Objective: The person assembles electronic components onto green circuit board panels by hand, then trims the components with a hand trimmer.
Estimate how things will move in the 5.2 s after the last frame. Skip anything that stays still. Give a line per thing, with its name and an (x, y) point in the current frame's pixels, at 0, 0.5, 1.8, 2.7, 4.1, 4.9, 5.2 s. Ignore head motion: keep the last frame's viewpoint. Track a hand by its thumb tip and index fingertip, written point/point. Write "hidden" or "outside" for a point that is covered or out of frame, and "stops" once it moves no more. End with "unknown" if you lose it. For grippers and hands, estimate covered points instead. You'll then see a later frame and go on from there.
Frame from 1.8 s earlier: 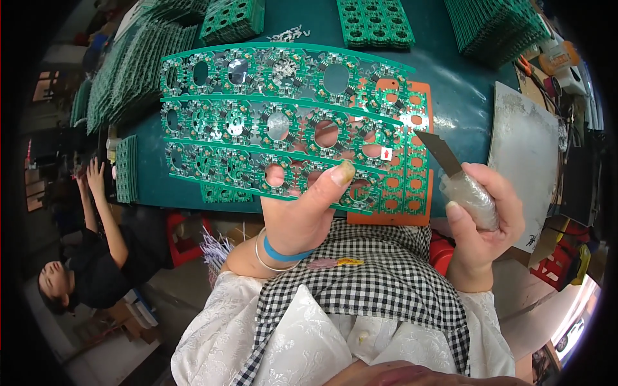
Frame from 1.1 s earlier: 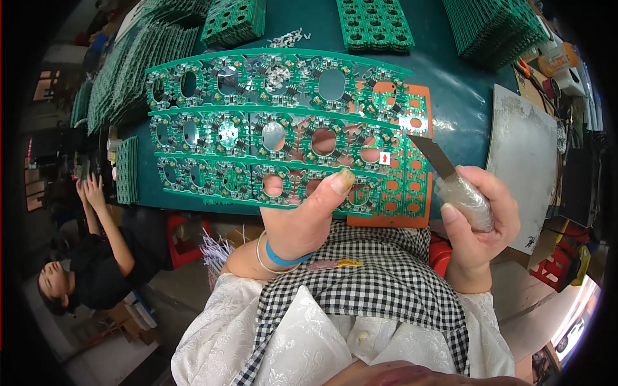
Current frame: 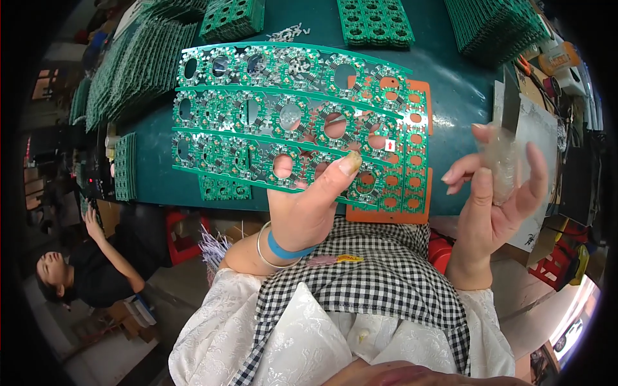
green circuit board panel with red arrow sticker: (288, 121) (295, 120) (309, 117) (276, 113) (81, 152) (100, 86) (101, 87)
knife with tape-wrapped handle: (503, 150) (474, 139) (471, 137) (483, 155) (448, 150) (426, 160) (425, 160)
left hand: (348, 161)/(334, 108) (355, 159)/(346, 108) (358, 157)/(351, 104) (356, 172)/(335, 115) (86, 150)/(90, 149) (92, 96)/(101, 104) (91, 101)/(107, 105)
right hand: (484, 171)/(519, 129) (424, 169)/(484, 105) (422, 169)/(473, 105) (473, 182)/(479, 127) (442, 160)/(447, 133) (421, 169)/(422, 144) (421, 169)/(421, 145)

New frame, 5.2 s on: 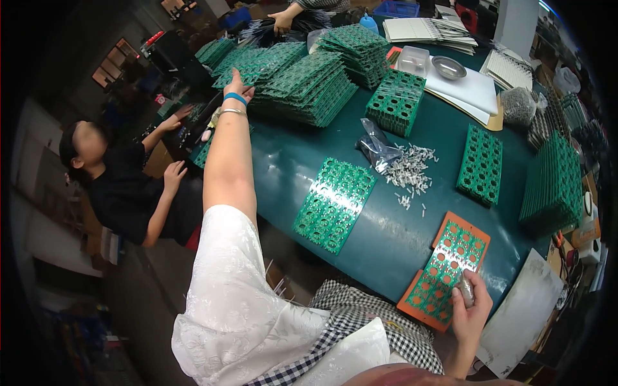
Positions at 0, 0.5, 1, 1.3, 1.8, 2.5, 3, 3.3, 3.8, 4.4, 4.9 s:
knife with tape-wrapped handle: (464, 287) (463, 289) (463, 287) (466, 289) (545, 303) hidden hidden hidden hidden hidden hidden
small white electronic component: hidden hidden hidden hidden hidden hidden hidden hidden hidden (428, 215) (450, 270)
left hand: (237, 65)/(243, 81) (236, 68)/(240, 72) (228, 76)/(238, 83) (225, 80)/(230, 86) (257, 107)/(261, 99) (356, 242)/(378, 221) (377, 222)/(384, 214) (411, 195)/(412, 191) (418, 205)/(420, 200) (424, 215)/(428, 213) (445, 264)/(450, 266)
right hand: (459, 292)/(467, 275) (456, 291)/(465, 276) (456, 292)/(465, 275) (461, 294)/(474, 277) (539, 306)/(548, 303) (544, 337)/(547, 333) (550, 338)/(556, 330) (497, 317)/(505, 304) (496, 326)/(502, 318) (475, 292)/(481, 285) (451, 279)/(456, 276)

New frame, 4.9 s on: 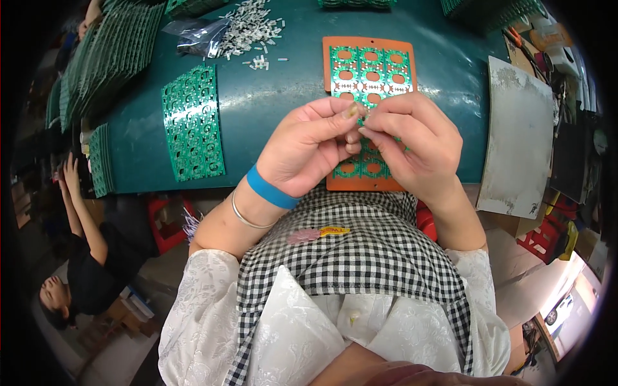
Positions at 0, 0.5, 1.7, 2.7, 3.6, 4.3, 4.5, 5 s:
small white electronic component: (363, 115) (381, 118) (374, 94) hidden hidden hidden hidden hidden
small white electronic component: hidden hidden hidden hidden (295, 75) (329, 105) (335, 110) (348, 119)
left hand: (351, 110)/(362, 109) (343, 101)/(351, 94) (314, 87)/(314, 80) (271, 63)/(266, 56) (291, 75)/(286, 73) (324, 109)/(329, 89) (328, 114)/(333, 96) (340, 122)/(348, 101)
right hand: (376, 127)/(376, 120) (389, 118)/(395, 114) (384, 89)/(391, 87) (400, 106)/(404, 104) (393, 112)/(400, 110) (390, 110)/(390, 102) (390, 109)/(390, 103) (385, 114)/(384, 103)

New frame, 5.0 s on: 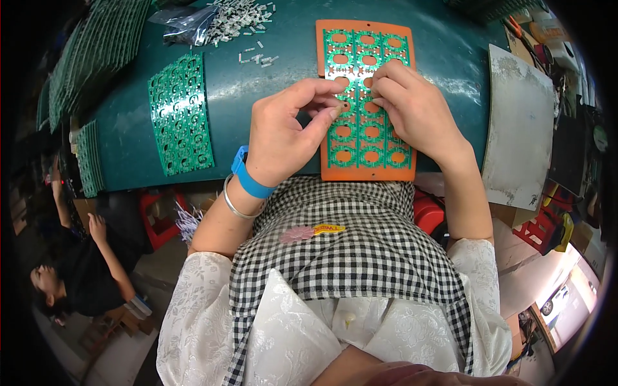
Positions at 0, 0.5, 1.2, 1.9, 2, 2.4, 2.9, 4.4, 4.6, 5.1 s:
small white electronic component: (343, 105) (376, 109) (381, 118) (379, 119) (380, 120) (374, 118) hidden hidden hidden hidden
small white electronic component: hidden hidden hidden hidden hidden hidden hidden (293, 78) (300, 85) (334, 105)
left hand: (335, 108)/(343, 86) (323, 95)/(322, 80) (275, 54)/(271, 49) (282, 70)/(278, 68) (285, 75)/(281, 73) (296, 87)/(293, 82) (323, 100)/(322, 90) (288, 78)/(284, 71) (297, 86)/(296, 76) (330, 109)/(333, 94)
right hand: (382, 100)/(380, 89) (385, 110)/(391, 106) (391, 120)/(396, 115) (390, 123)/(397, 118) (389, 123)/(396, 117) (382, 120)/(383, 113) (382, 124)/(383, 117) (387, 145)/(394, 140) (385, 144)/(392, 140) (380, 150)/(385, 141)

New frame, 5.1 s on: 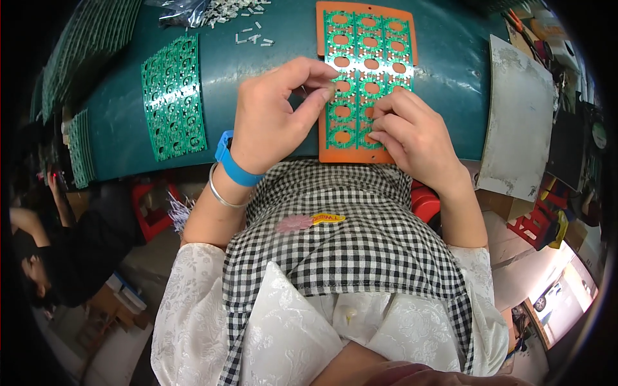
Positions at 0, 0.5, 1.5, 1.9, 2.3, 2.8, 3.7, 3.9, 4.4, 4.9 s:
small white electronic component: (333, 87) (391, 86) (400, 19) (393, 20) hidden hidden hidden hidden hidden hidden
left hand: (329, 90)/(332, 75) (336, 88)/(336, 67) (282, 42)/(280, 36) (297, 47)/(302, 36) (327, 56)/(323, 26) (334, 71)/(342, 55) (340, 80)/(349, 60) (342, 75)/(345, 44) (315, 77)/(317, 57) (267, 47)/(259, 44)
right hand: (379, 135)/(386, 125) (402, 84)/(406, 82) (405, 22)/(409, 20) (400, 23)/(407, 19) (366, 46)/(366, 31) (415, 35)/(418, 34) (405, 44)/(408, 37) (398, 53)/(397, 40) (397, 79)/(400, 70) (410, 60)/(414, 58)

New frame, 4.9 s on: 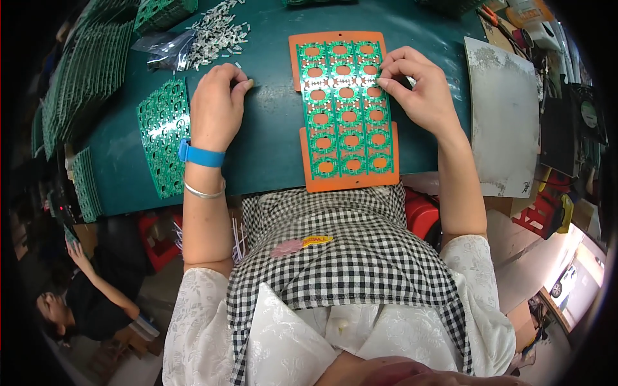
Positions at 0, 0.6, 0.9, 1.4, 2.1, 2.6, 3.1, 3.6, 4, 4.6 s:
green circuit board panel with oval holes: (71, 235) (71, 235) (71, 235) (71, 235) (115, 165) (79, 213) (74, 189) (79, 187) (65, 224) (68, 219)
left hand: (249, 83)/(241, 82) (264, 86)/(266, 77) (283, 87)/(284, 66) (330, 114)/(327, 80) (136, 166)/(102, 159) (69, 269)/(52, 168) (71, 179)/(133, 56) (75, 181)/(133, 63) (76, 183)/(128, 63) (79, 179)/(132, 59)
right hand: (386, 78)/(389, 75) (385, 82)/(389, 78) (382, 86)/(384, 76) (348, 110)/(352, 102) (400, 74)/(402, 76) (404, 69)/(404, 71) (403, 73)/(403, 74) stops

